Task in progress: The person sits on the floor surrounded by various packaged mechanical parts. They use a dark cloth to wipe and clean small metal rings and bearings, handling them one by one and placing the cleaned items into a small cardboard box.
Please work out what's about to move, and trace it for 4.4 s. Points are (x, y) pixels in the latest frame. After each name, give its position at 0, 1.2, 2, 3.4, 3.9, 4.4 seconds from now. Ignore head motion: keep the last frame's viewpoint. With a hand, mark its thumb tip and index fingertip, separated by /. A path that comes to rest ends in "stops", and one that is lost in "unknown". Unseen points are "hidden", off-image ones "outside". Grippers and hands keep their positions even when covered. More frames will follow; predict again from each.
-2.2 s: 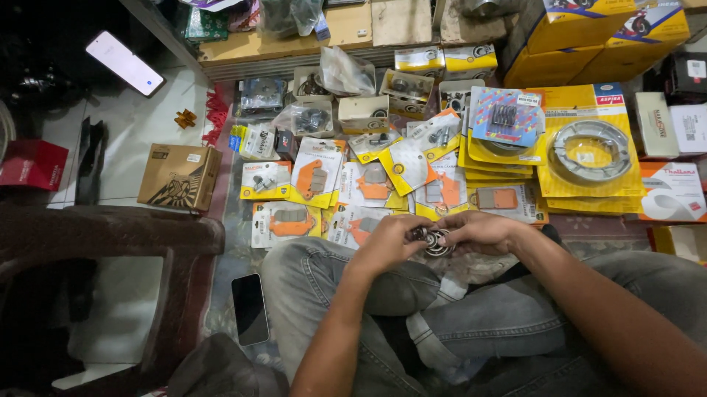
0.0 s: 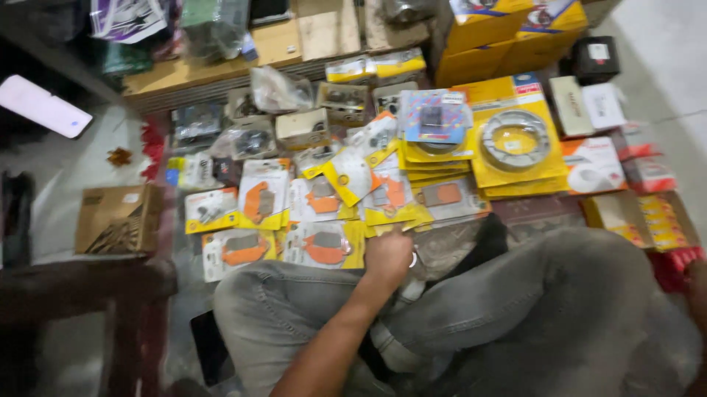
dark cloth: hidden (577, 161) (385, 221) (398, 199) (388, 211) (413, 235)
small metal bearing: hidden (401, 217) hidden (390, 222) (365, 213) (364, 219)
left hand: (404, 250)/(402, 250) (403, 225)/(400, 219) (374, 231)/(373, 212) (387, 232)/(384, 219) (367, 221)/(363, 209) (365, 235)/(365, 223)
right hand: (691, 281)/(682, 285) (638, 151)/(618, 143) (384, 220)/(386, 210) (410, 195)/(418, 209) (410, 197)/(402, 193) (418, 197)/(419, 193)

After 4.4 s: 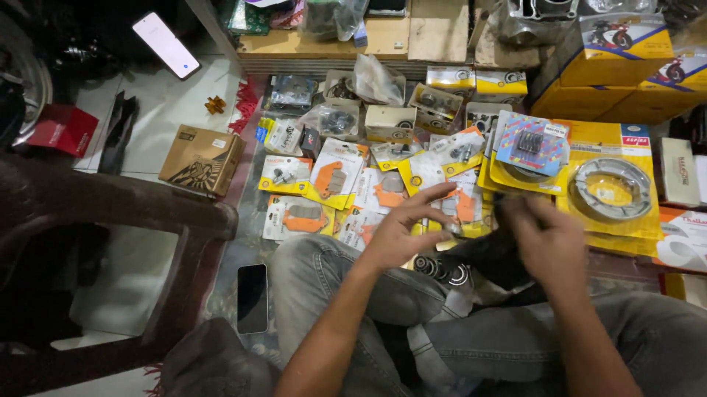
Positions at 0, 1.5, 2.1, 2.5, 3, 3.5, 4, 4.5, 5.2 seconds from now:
dark cloth: (495, 251) (475, 255) (469, 230) (457, 244) (456, 235) (456, 245) (455, 236) (458, 231) (469, 223)
small metal bearing: (453, 221) (449, 251) (460, 219) (467, 224) (463, 221) (459, 218) (451, 222) (447, 217) (441, 210)
left hand: (450, 237)/(452, 225) (442, 258)/(445, 248) (455, 226)/(453, 212) (459, 230)/(459, 219) (451, 226)/(449, 214) (463, 230)/(451, 217) (451, 232)/(451, 208) (447, 231)/(452, 205) (447, 226)/(444, 203)
right hand: (513, 214)/(513, 211) (483, 227)/(470, 225) (480, 211)/(452, 215) (475, 214)/(463, 208) (456, 219)/(449, 215) (472, 209)/(462, 220) (459, 221)/(450, 219) (460, 222)/(452, 213) (496, 212)/(494, 222)

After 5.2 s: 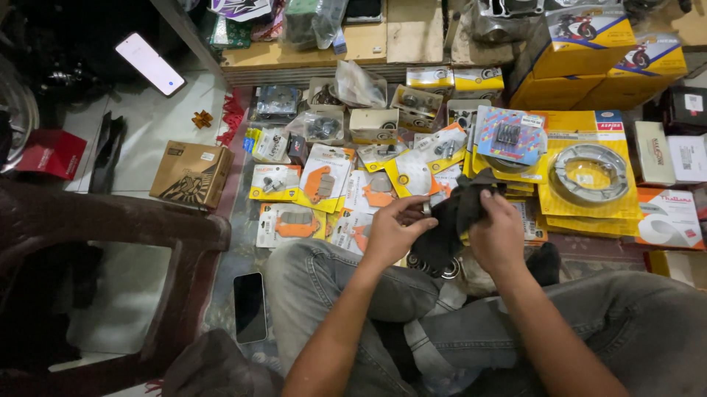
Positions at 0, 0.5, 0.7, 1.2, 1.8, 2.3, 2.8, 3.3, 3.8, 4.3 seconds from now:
dark cloth: (455, 218) (442, 204) (432, 215) (457, 217) (434, 238) (517, 196) (531, 199) (521, 202) (479, 215) (470, 214)
small metal bearing: (426, 207) (433, 215) (436, 217) (442, 224) (413, 219) (393, 215) (394, 227) (394, 227) hidden hidden
small metal bearing: hidden hidden hidden hidden hidden (414, 260) (416, 244) (418, 224) (420, 202) (439, 209)
left hand: (434, 223)/(429, 201) (432, 227)/(432, 228) (432, 233)/(432, 222) (449, 237)/(440, 212) (423, 222)/(428, 211) (397, 213)/(393, 206) (411, 251)/(416, 245) (414, 253)/(417, 250) (415, 208)/(419, 202) (427, 212)/(431, 204)
right hand: (480, 206)/(479, 216) (451, 219)/(456, 190) (459, 211)/(454, 199) (473, 203)/(475, 197) (435, 218)/(436, 209) (563, 167)/(542, 157) (582, 176)/(556, 161) (565, 177)/(542, 164) (508, 190)/(489, 186) (496, 189)/(455, 193)

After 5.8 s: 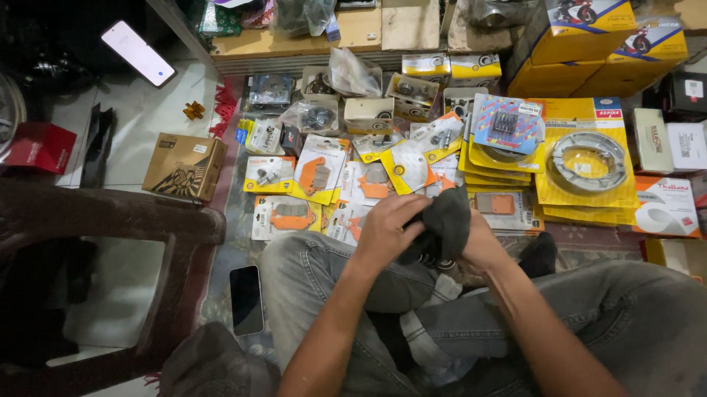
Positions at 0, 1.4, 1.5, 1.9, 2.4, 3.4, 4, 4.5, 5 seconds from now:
dark cloth: (444, 224) (452, 216) (450, 217) (446, 219) (450, 223) (430, 255) (441, 228) stops
small metal bearing: hidden (426, 202) (422, 197) (424, 200) (430, 204) (432, 211) (434, 211) (436, 211) (429, 219)
left hand: (423, 225)/(427, 200) (426, 215)/(424, 188) (422, 212)/(423, 189) (419, 209)/(422, 197) (430, 213)/(427, 197) (436, 216)/(431, 205) (422, 220)/(427, 204) (434, 219)/(436, 205) (429, 224)/(433, 209)
right hand: (434, 222)/(430, 208) (452, 207)/(451, 198) (451, 205)/(449, 197) (437, 217)/(437, 205) (447, 210)/(446, 203) (435, 221)/(423, 220) (442, 217)/(439, 212) (451, 204)/(437, 206) (444, 209)/(436, 214)

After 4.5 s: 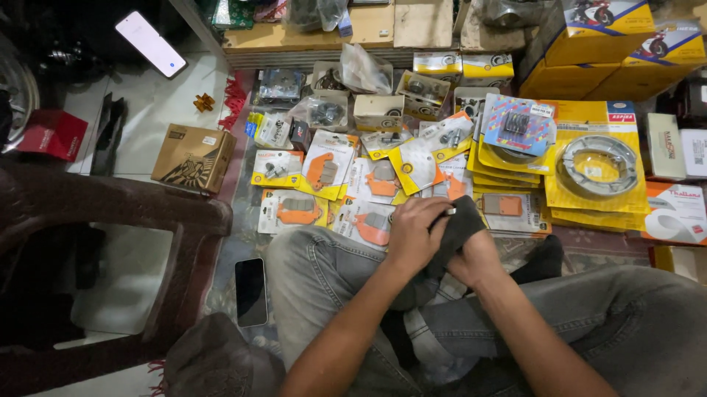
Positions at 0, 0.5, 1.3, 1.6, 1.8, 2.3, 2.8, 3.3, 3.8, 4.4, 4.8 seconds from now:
dark cloth: (451, 238) (450, 233) (518, 199) (555, 196) (552, 197) (544, 199) (479, 218) (457, 218) (443, 218) (445, 218) (446, 227)
small metal bearing: (451, 211) (443, 219) (373, 218) stops
larger metal bearing: (422, 253) (422, 253) (422, 253) (422, 253) (425, 246) (431, 225) (438, 203) (454, 212) (447, 207) (440, 201) (436, 198)
left hand: (446, 218)/(448, 205) (441, 223)/(445, 208) (371, 214)/(371, 210) (410, 228)/(413, 215) (426, 257)/(433, 244) (421, 250)/(422, 247) (441, 215)/(442, 203) (450, 221)/(449, 205) (442, 228)/(439, 217) (449, 230)/(446, 215) (429, 201)/(436, 196)
right hand: (463, 205)/(448, 206) (455, 210)/(446, 215) (570, 160)/(530, 162) (622, 166)/(559, 161) (621, 169)/(566, 161) (601, 163)/(566, 166) (500, 189)/(480, 193) (466, 204)/(454, 202) (461, 198)/(446, 199) (458, 199)/(449, 198) (481, 196)/(461, 192)

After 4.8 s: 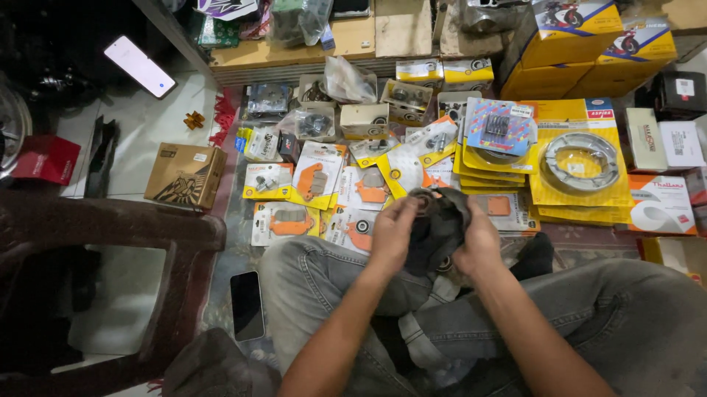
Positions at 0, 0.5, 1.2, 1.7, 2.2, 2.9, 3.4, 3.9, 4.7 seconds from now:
dark cloth: (435, 229) (428, 228) (430, 231) (427, 231) (419, 248) (419, 246) (422, 244) (488, 192) (498, 191)
larger metal bearing: (422, 202) (418, 198) (421, 200) (418, 196) (413, 201) (411, 197) (412, 197) (366, 219) (365, 225)
left hand: (416, 205)/(424, 200) (413, 209)/(408, 192) (420, 210)/(417, 195) (412, 210)/(406, 197) (411, 214)/(406, 197) (410, 207)/(402, 196) (405, 210)/(398, 203) (363, 209)/(360, 208) (428, 250)/(430, 246)
right hand: (468, 198)/(448, 194) (425, 222)/(422, 220) (425, 227)/(419, 225) (420, 229)/(415, 219) (428, 225)/(416, 216) (421, 228)/(412, 212) (432, 211)/(419, 213) (533, 165)/(505, 153) (547, 163)/(516, 149)

